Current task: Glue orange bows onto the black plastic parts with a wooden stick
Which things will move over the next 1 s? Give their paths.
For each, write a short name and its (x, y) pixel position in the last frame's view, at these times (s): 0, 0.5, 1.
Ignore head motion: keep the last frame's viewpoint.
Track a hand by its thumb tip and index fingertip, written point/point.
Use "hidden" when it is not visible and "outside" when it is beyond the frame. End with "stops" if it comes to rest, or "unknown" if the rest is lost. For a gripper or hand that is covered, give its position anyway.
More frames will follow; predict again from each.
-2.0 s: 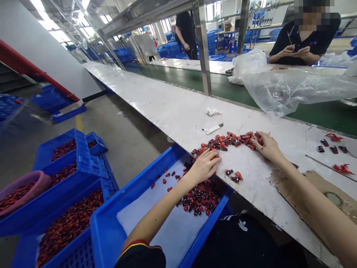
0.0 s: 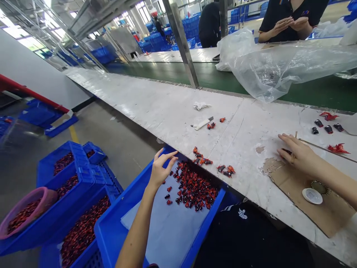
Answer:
left hand: (177, 158)/(181, 153) (233, 168)/(239, 160) (186, 168)/(187, 160)
right hand: (276, 149)/(273, 138) (268, 150)/(266, 137) unknown

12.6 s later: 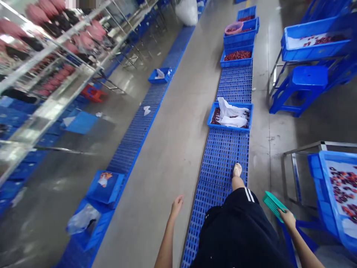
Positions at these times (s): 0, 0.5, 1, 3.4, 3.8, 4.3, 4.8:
green plastic basket: (275, 205) (262, 139) (249, 110) (236, 106) (220, 113) (217, 107) (214, 115)
white cover sheet: (231, 115) (231, 115) (229, 113) (233, 144) (232, 144) (236, 143) (237, 141)
left hand: (187, 196)/(185, 195) (191, 174)/(188, 176) (222, 112)/(220, 111) (226, 135)/(227, 134) (226, 133)/(227, 133) (226, 132)/(227, 133) (225, 128)/(226, 129)
right hand: (279, 195)/(283, 195) (262, 142)/(264, 143) (248, 112)/(251, 116) (237, 112)/(238, 107) (225, 117)/(221, 112) (222, 109)/(219, 107) (221, 117)/(216, 114)

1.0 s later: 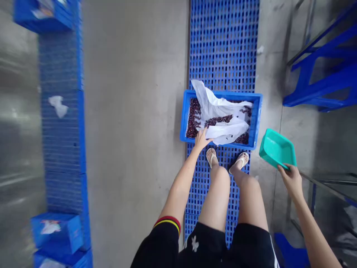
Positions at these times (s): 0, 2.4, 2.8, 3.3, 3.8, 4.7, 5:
green plastic basket: (278, 150) (235, 107) (205, 122) (199, 105) (195, 126) (235, 105) (241, 120)
white cover sheet: (222, 118) (228, 160) (226, 162) (232, 161) (234, 160) stops
batch of black plastic parts: (215, 121) (215, 121) (202, 127) (201, 127) (202, 133) (215, 130) (215, 130)
left hand: (211, 137)/(208, 131) (219, 158)/(220, 155) (219, 156)/(220, 154) (219, 154)/(220, 153) (217, 149)/(219, 148) (214, 142)/(212, 148) (214, 142)/(212, 148)
right hand: (278, 163)/(282, 167) (237, 119)/(239, 109) (216, 128)/(208, 120) (209, 111)/(202, 106) (209, 129)/(199, 124) (245, 114)/(242, 103) (249, 130)/(250, 119)

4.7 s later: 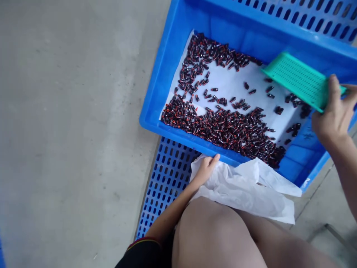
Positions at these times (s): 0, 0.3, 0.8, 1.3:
green plastic basket: (301, 80) (294, 123) (246, 118) (191, 112)
batch of black plastic parts: (231, 130) (231, 130) (225, 127) (181, 119)
right hand: (316, 112)/(332, 77) (308, 152)/(324, 127) (261, 143)/(263, 119) (209, 133)/(203, 109)

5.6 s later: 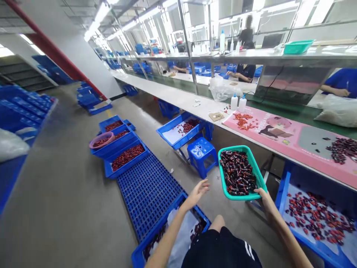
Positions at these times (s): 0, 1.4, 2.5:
green plastic basket: (241, 173) (201, 100) (205, 96)
batch of black plastic parts: (238, 173) (201, 101) (207, 101)
left hand: (208, 186)/(208, 181) (199, 99)/(199, 101) (203, 99)/(203, 96)
right hand: (254, 189)/(256, 191) (236, 115)/(234, 121) (234, 116)/(233, 121)

